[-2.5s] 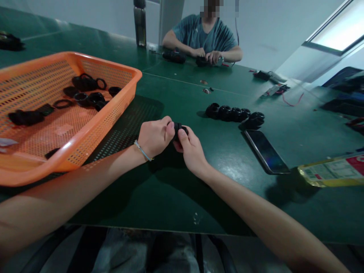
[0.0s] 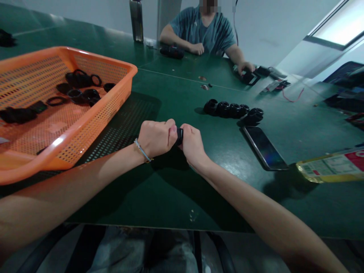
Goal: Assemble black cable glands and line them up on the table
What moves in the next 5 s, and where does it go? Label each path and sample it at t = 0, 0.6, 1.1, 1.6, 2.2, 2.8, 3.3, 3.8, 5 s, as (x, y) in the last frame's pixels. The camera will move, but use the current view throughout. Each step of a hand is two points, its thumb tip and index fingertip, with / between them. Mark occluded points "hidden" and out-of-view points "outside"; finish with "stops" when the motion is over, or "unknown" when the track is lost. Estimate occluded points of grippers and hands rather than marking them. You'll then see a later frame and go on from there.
black cable gland: (179, 136) (176, 134) (177, 133) (178, 134) (174, 119) (204, 112) (251, 114) (250, 116) (247, 118)
left hand: (175, 126)/(170, 132) (172, 112)/(175, 139) (171, 120)/(170, 131) (175, 121)/(170, 130) (178, 126)/(169, 116) (179, 132)/(175, 124) (177, 136)/(177, 131) (178, 139)/(178, 135) (64, 67)/(67, 71)
right hand: (182, 125)/(181, 136) (184, 124)/(181, 131) (182, 124)/(180, 133) (181, 125)/(178, 135) (181, 118)/(180, 114) (199, 113)/(203, 107) (236, 118)/(245, 110) (239, 118)/(243, 114) (81, 132)/(63, 125)

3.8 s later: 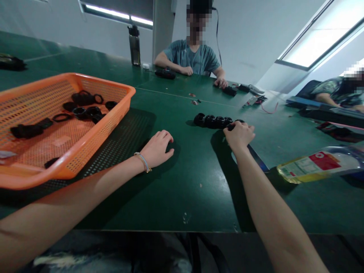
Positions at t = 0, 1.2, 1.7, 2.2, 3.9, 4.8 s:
black cable gland threaded body: hidden hidden hidden hidden (180, 143) (159, 133)
left hand: (172, 148)/(172, 145) (73, 90)/(76, 93) unknown
right hand: (226, 129)/(230, 126) (88, 144)/(73, 139) (67, 160)/(91, 163) (65, 161)/(88, 165) (164, 141)/(163, 151) (168, 158)/(166, 143)

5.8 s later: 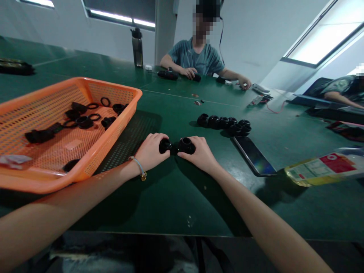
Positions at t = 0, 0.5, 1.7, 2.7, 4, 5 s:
black cable gland threaded body: (186, 146) (181, 143) (180, 147) (178, 149) stops
left hand: (166, 150)/(168, 141) (170, 146)/(170, 138) (173, 152)/(170, 141) (173, 154)/(175, 144) stops

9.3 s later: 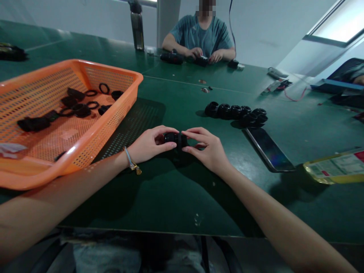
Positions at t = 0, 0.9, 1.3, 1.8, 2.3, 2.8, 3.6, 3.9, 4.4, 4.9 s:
left hand: (177, 145)/(178, 135) (177, 146)/(180, 133) (174, 143)/(179, 134) (178, 155)/(178, 135) (177, 152)/(177, 137) stops

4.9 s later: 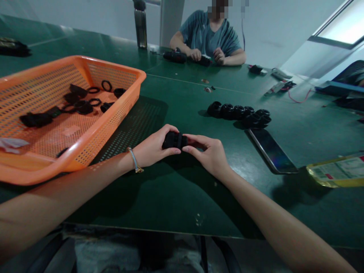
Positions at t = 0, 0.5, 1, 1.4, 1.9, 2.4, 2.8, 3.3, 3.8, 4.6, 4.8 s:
left hand: (181, 150)/(178, 136) (180, 149)/(178, 136) (174, 139)/(182, 135) stops

